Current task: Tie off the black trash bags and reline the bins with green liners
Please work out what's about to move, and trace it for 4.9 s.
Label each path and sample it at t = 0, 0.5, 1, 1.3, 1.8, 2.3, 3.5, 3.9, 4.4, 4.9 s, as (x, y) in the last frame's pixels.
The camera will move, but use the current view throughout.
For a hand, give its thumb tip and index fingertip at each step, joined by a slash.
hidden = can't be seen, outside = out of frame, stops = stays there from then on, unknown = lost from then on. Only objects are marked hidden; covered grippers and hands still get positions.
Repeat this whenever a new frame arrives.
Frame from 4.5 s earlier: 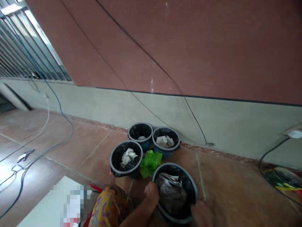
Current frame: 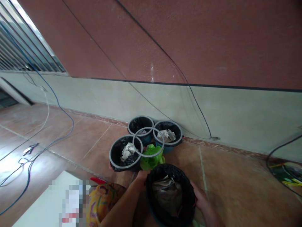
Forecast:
black trash bag with red drawstring: hidden (169, 192) (170, 195) (172, 198) (171, 210) (174, 207) (172, 199) (173, 204) (172, 208) (172, 207)

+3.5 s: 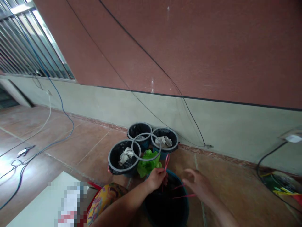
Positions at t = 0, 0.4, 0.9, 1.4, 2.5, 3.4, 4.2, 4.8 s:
black trash bag with red drawstring: (167, 199) (167, 202) (167, 206) (166, 206) (166, 207) (167, 205) stops
left hand: (167, 172)/(168, 179) (170, 174)/(171, 181) (173, 193)/(177, 201) (176, 195)/(174, 205) (168, 195)/(169, 197) (170, 186)/(170, 188) (167, 181)/(169, 183) (167, 180)/(170, 184)
right hand: (184, 180)/(183, 175) (174, 189)/(178, 199) (173, 179)/(176, 189) (179, 174)/(180, 182) (169, 188)/(168, 193) (172, 188)/(170, 189) (173, 181)/(169, 179) (175, 179)/(174, 183)

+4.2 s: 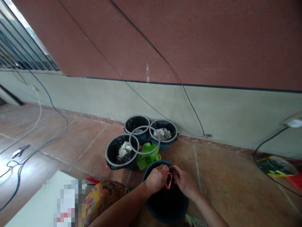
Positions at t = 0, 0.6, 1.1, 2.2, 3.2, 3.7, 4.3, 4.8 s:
left hand: (166, 174)/(168, 176) (166, 173)/(169, 177) (161, 174)/(160, 180) unknown
right hand: (172, 174)/(168, 171) (175, 171)/(173, 175) unknown

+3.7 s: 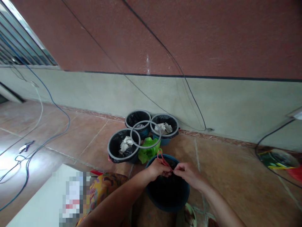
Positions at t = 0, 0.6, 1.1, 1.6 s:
left hand: (172, 171)/(170, 170) (167, 168)/(172, 169) (169, 168)/(170, 172) (164, 169)/(165, 172)
right hand: (174, 172)/(174, 176) (171, 169)/(166, 169) (174, 169)/(169, 171) (179, 167)/(177, 170)

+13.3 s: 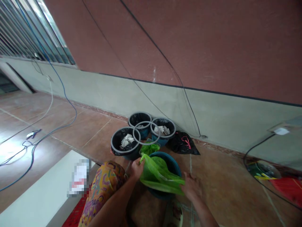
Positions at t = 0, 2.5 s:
green plastic liner: (159, 175) (171, 181)
left hand: (144, 160)/(145, 164) (142, 169)/(145, 172)
right hand: (180, 185)/(181, 175) (208, 195)/(203, 190)

